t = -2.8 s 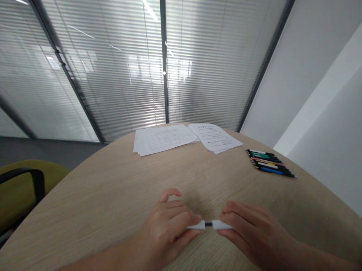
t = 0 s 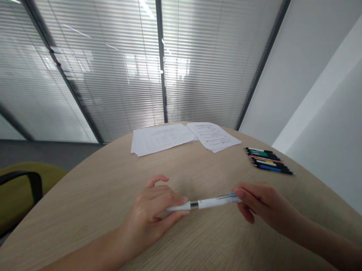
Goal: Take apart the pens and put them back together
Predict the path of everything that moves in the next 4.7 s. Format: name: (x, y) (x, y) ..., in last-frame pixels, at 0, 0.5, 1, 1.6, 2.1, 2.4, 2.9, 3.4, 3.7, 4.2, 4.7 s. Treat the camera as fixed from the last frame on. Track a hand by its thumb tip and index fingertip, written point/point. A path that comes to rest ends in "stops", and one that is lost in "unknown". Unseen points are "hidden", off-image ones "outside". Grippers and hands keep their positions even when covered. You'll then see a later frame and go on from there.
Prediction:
white pen barrel with clip: (218, 201) (216, 191) (218, 203) (216, 201) (215, 191) (219, 189) (222, 194) (218, 201) (215, 206) (217, 207) (217, 212)
white pen grip section with refill: (179, 207) (173, 198) (180, 208) (178, 211) (177, 201) (183, 200) (179, 200) (179, 203) (180, 207) (182, 209) (183, 214)
left hand: (184, 210)/(188, 209) (182, 201)/(182, 200) (184, 207)/(187, 209) (184, 211)/(186, 212) (184, 215)/(189, 202) (179, 200)/(190, 197) (179, 208)/(185, 199) (172, 206)/(181, 201) (166, 214)/(182, 207) (168, 217)/(186, 209) (170, 224)/(186, 216)
right hand: (231, 191)/(248, 220) (239, 197)/(224, 177) (233, 198)/(241, 216) (226, 194)/(235, 212) (229, 184)/(241, 205) (233, 182)/(247, 203) (239, 192)/(238, 197) (234, 208)/(231, 202) (229, 210)/(232, 219) (233, 211)/(222, 207) (231, 215)/(230, 220)

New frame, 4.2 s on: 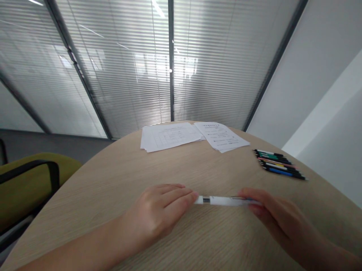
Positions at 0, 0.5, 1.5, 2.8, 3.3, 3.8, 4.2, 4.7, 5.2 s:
white pen barrel with clip: (232, 201) (232, 206) (238, 221) (242, 235) (240, 238) (234, 239) (236, 242) (235, 238) (233, 261)
white pen grip section with refill: (199, 200) (201, 205) (209, 217) (216, 231) (218, 234) (219, 237) (221, 239) (222, 238) (220, 251)
left hand: (186, 206)/(202, 200) (189, 212)/(203, 207) (202, 224)/(207, 215) (208, 240)/(216, 231) (209, 241)/(217, 234) (207, 247)/(219, 238) (209, 251)/(218, 245) (208, 248)/(216, 242) (200, 262)/(215, 255)
right hand: (247, 207)/(236, 202) (246, 209)/(243, 215) (241, 224)/(242, 227) (235, 236)/(240, 240) (232, 242)/(236, 244) (233, 238)/(242, 253) (228, 251)/(228, 244) (235, 241)/(237, 246) (223, 243)/outside

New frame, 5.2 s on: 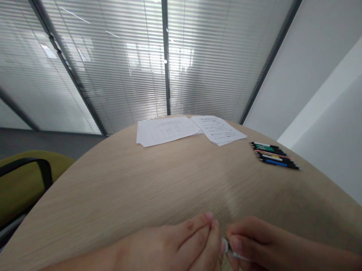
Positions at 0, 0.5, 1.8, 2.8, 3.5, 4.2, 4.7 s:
white pen barrel with clip: (238, 255) (240, 255) (224, 222) (210, 193) (211, 198) (210, 198) (206, 193)
white pen grip section with refill: (224, 245) (218, 234) (248, 195) (240, 184) (250, 190) (249, 189) (252, 189)
left hand: (204, 259)/(218, 250) (207, 247)/(212, 237) (220, 236)/(219, 235) (203, 199)/(204, 201) (204, 203)/(208, 203) (205, 206)/(208, 204) (204, 196)/(199, 204)
right hand: (228, 238)/outside (224, 238)/(237, 260) (240, 216)/(229, 215) (247, 186)/(238, 180) (260, 193)/(259, 198) (261, 191)/(257, 194) (263, 192)/(263, 195)

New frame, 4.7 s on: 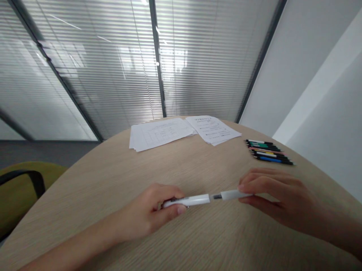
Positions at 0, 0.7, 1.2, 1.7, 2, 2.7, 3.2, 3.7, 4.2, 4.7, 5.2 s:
white pen barrel with clip: (189, 201) (186, 197) (179, 191) (163, 191) (167, 194) (162, 191) (167, 199) (169, 213) (169, 203) (171, 210) (165, 193)
white pen grip section with refill: (234, 194) (239, 185) (237, 179) (226, 180) (225, 194) (227, 193) (223, 199) (223, 207) (224, 202) (223, 201) (224, 184)
left hand: (185, 205)/(183, 213) (181, 203)/(183, 205) (178, 196)/(182, 197) (181, 197)/(172, 202) (185, 200)/(181, 209) (181, 199)/(176, 208) (188, 204)/(181, 212) (191, 214)/(186, 225) (188, 206)/(182, 214) (185, 209)/(184, 219) (182, 196)/(178, 199)
right hand: (244, 197)/(245, 200) (247, 189)/(244, 187) (242, 180)/(240, 180) (227, 184)/(229, 181) (229, 199)/(230, 197) (233, 198)/(235, 197) (228, 204)/(231, 204) (227, 211)/(231, 212) (230, 205)/(234, 205) (227, 205)/(230, 207) (226, 190)/(231, 185)

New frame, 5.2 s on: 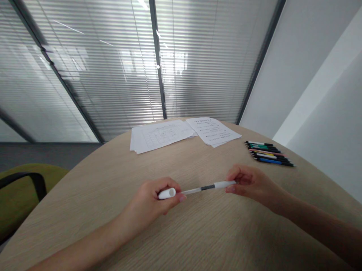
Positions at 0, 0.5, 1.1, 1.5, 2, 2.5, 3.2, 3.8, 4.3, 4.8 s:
white pen barrel with clip: (167, 193) (173, 207) (170, 182) (170, 188) (185, 200) (188, 207) (192, 210) (192, 209) (189, 201) (191, 204)
white pen grip section with refill: (224, 184) (215, 198) (232, 181) (229, 183) (219, 197) (214, 205) (216, 215) (216, 209) (213, 201) (214, 204)
left hand: (183, 196)/(179, 199) (187, 209)/(187, 190) (166, 182)/(167, 182) (169, 190)/(171, 192) (181, 203)/(187, 201) (185, 208)/(189, 207) (185, 216)/(190, 211) (184, 214)/(189, 210) (180, 205)/(189, 202) (181, 208)/(190, 205)
right hand: (226, 190)/(231, 185) (214, 206)/(220, 200) (232, 188)/(237, 184) (229, 190)/(233, 187) (226, 198)/(225, 202) (221, 206)/(218, 211) (214, 206)/(224, 238) (223, 210)/(223, 216) (220, 216)/(212, 197) (221, 219)/(214, 203)

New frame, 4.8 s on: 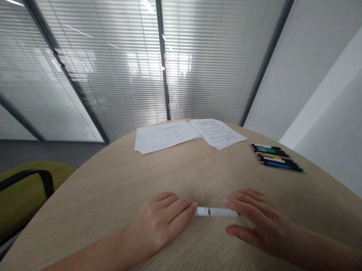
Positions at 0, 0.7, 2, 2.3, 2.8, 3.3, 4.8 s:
white pen barrel with clip: (200, 212) (204, 217) (204, 223) (202, 217) (191, 204) (187, 192) (153, 175)
white pen grip section with refill: (223, 212) (225, 219) (220, 225) (225, 219) (225, 213) (216, 220) (170, 209)
left hand: (189, 215)/(198, 212) (193, 221)/(201, 216) (192, 235)/(199, 230) (192, 221)/(200, 217) (194, 213)/(199, 193) (180, 182)/(196, 190) (144, 156)/(148, 183)
right hand: (232, 228)/(224, 211) (234, 225)/(229, 222) (223, 220)/(234, 250) (232, 236)/(228, 218) (234, 217)/(241, 230) (223, 234)/(222, 232) (228, 196)/(220, 197)

